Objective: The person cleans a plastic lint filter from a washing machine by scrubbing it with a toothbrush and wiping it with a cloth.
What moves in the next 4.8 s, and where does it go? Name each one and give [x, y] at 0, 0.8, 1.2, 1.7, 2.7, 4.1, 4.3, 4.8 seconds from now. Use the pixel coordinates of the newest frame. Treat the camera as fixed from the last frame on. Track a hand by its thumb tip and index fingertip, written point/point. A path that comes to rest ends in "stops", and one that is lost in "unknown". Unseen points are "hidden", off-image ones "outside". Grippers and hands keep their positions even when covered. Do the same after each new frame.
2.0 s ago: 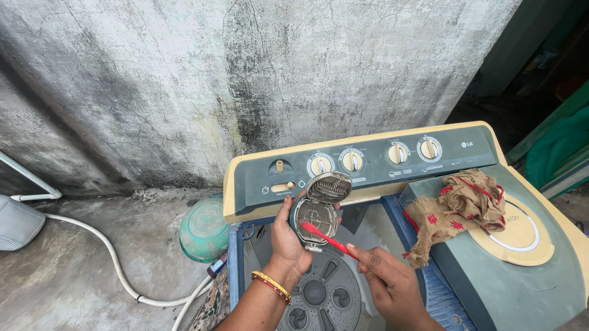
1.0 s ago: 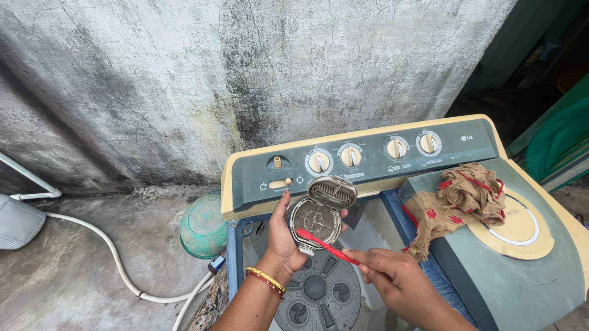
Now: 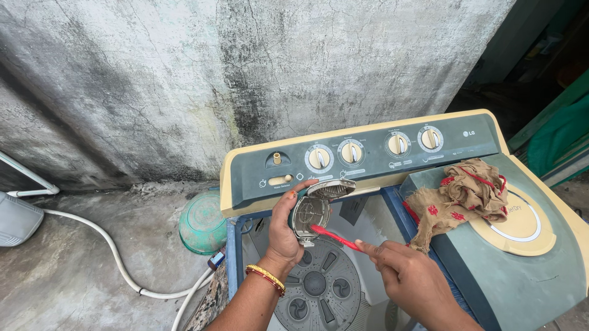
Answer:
hinged plastic lint filter: [318, 210] [318, 206] [318, 205] [317, 208] [318, 211] [325, 242] [323, 243] [325, 250]
red toothbrush: [342, 241] [346, 230] [333, 254] [337, 253] [369, 214] [355, 227] [350, 223] [347, 218]
left hand: [292, 193]/[317, 181] [302, 194]/[324, 182] [308, 198]/[325, 184] [307, 201]/[324, 187] [290, 200]/[320, 195] [294, 231]/[299, 209] [277, 224]/[303, 202] [277, 220]/[313, 205]
right hand: [383, 266]/[358, 243] [380, 255]/[361, 233] [355, 279]/[340, 262] [357, 273]/[342, 250] [387, 242]/[378, 223] [359, 241]/[361, 251] [364, 244]/[354, 256] [370, 227]/[359, 214]

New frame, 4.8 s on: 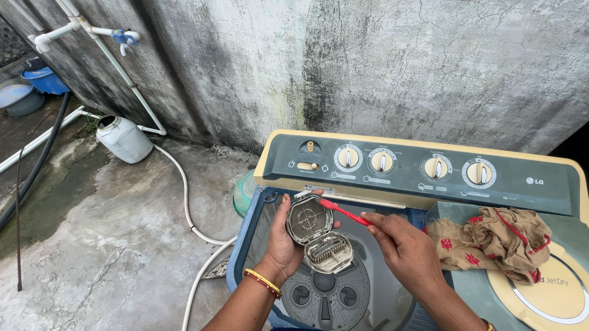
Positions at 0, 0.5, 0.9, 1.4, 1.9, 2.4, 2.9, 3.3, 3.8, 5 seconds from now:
red toothbrush: [352, 216] [333, 229] [331, 225] [336, 231] [344, 224] [343, 222] [346, 218] [345, 215] [334, 227] [339, 213]
left hand: [283, 194]/[323, 194] [297, 190]/[334, 193] [295, 184]/[339, 189] [302, 188]/[338, 193] [297, 185]/[333, 191] [298, 185]/[337, 193] [296, 183]/[338, 190] [296, 185]/[338, 192] [297, 187]/[337, 192] [286, 197]/[315, 197]
right hand: [370, 231]/[365, 217] [361, 244]/[344, 228] [358, 244]/[343, 227] [367, 239]/[347, 226] [383, 232]/[361, 219] [381, 229]/[361, 215] [385, 232]/[367, 214] [383, 229]/[367, 212] [368, 240]/[352, 223] [369, 231]/[354, 212]

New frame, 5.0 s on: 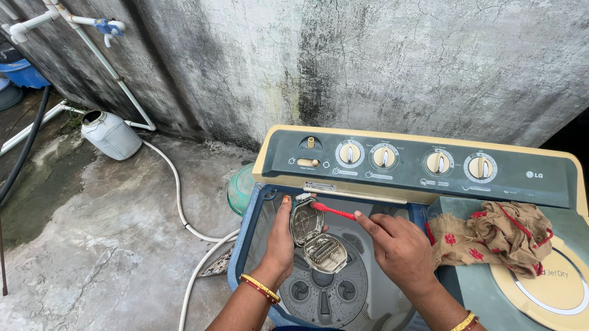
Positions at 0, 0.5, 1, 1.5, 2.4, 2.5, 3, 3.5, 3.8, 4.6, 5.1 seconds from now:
hinged plastic lint filter: [315, 235] [317, 238] [317, 233] [316, 230] [319, 235] [322, 239] [325, 240] [327, 245] [328, 242] [326, 236] [323, 237]
red toothbrush: [341, 213] [350, 214] [348, 216] [354, 227] [341, 231] [344, 231] [345, 227] [348, 225] [349, 228] [348, 216] [349, 223]
left hand: [285, 198]/[315, 197] [297, 200]/[320, 204] [296, 195]/[319, 194] [290, 198]/[314, 187] [293, 198]/[325, 191] [296, 199]/[330, 194] [306, 196]/[339, 196] [302, 195]/[341, 201] [300, 194]/[338, 199] [294, 190]/[335, 193] [292, 190]/[332, 194]
right hand: [371, 232]/[356, 213] [383, 229]/[367, 214] [384, 234]/[368, 217] [378, 243]/[376, 244] [372, 242]/[361, 230] [374, 239]/[361, 228] [378, 228]/[365, 218] [385, 228]/[369, 215] [382, 232]/[369, 220] [383, 229]/[373, 215] [386, 235]/[372, 221]

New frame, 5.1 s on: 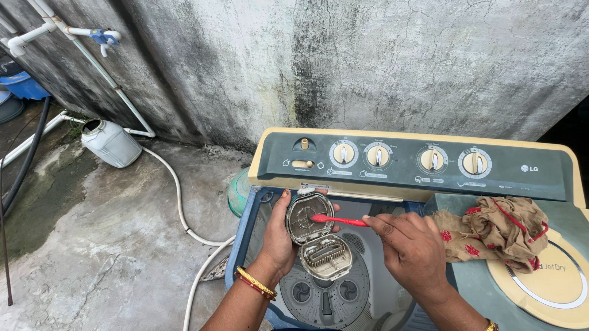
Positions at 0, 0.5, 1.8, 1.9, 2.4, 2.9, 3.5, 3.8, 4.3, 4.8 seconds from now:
red toothbrush: [343, 221] [341, 215] [337, 224] [333, 217] [328, 230] [348, 214] [348, 221] [350, 217] [347, 214] [342, 246]
left hand: [285, 190]/[326, 193] [290, 189]/[333, 193] [284, 185]/[327, 187] [286, 185]/[329, 190] [288, 185]/[330, 189] [287, 191]/[321, 194] [293, 195]/[318, 203] [300, 199]/[326, 209] [299, 198]/[317, 209] [299, 200]/[317, 196]
right hand: [380, 231]/[366, 218] [377, 229]/[366, 213] [375, 233]/[360, 217] [374, 231]/[359, 214] [357, 241]/[347, 228] [385, 223]/[370, 212] [383, 230]/[370, 221] [390, 231]/[374, 218] [382, 227]/[372, 217] [362, 258]/[352, 253]

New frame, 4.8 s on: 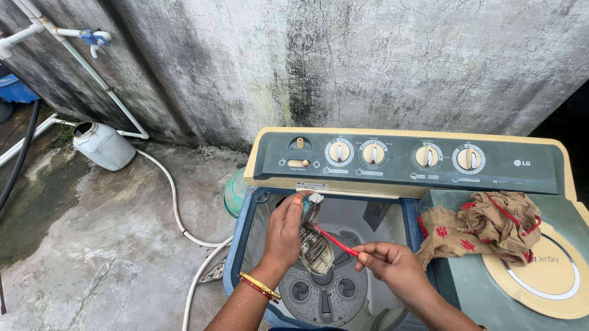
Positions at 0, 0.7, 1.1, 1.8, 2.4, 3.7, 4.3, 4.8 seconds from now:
hinged plastic lint filter: [313, 234] [308, 229] [310, 228] [308, 222] [306, 221] [307, 226] [307, 227] [308, 222]
red toothbrush: [341, 245] [346, 239] [338, 229] [335, 246] [336, 242] [330, 225] [331, 225] [349, 219]
left hand: [296, 199]/[314, 195] [289, 199]/[306, 190] [292, 200]/[311, 188] [281, 196]/[305, 184] [283, 198]/[303, 184] [281, 189]/[315, 186] [291, 190]/[309, 187] [272, 199]/[293, 187]
right hand: [360, 255]/[350, 251] [366, 250]/[354, 244] [367, 249]/[357, 235] [357, 259]/[348, 248] [362, 256]/[352, 246] [365, 220]/[348, 215] [369, 232]/[349, 219] [358, 238]/[348, 234]

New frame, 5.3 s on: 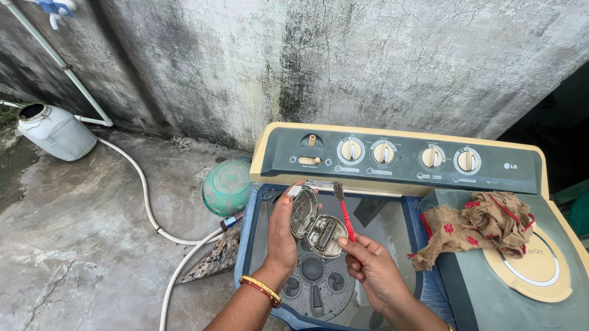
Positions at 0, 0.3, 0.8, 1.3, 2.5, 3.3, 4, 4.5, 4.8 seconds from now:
hinged plastic lint filter: [316, 223] [309, 221] [302, 207] [307, 200] [308, 199] [312, 205] [311, 210] [324, 215] [338, 228]
red toothbrush: [347, 219] [338, 229] [340, 234] [338, 231] [353, 219] [328, 229] [353, 233] [371, 211] [355, 192]
left hand: [286, 197]/[305, 184] [288, 199]/[305, 183] [279, 192]/[306, 181] [291, 182]/[311, 173] [291, 183]/[312, 174] [300, 187]/[316, 181] [303, 191]/[318, 187] [293, 179]/[339, 189] [316, 183]/[363, 205]
right hand: [344, 240]/[338, 242] [331, 247]/[323, 241] [349, 248]/[344, 239] [348, 250]/[348, 235] [365, 239]/[366, 224] [353, 247]/[344, 227] [369, 253]/[366, 244] [381, 225]/[382, 219] [369, 223]/[370, 217]

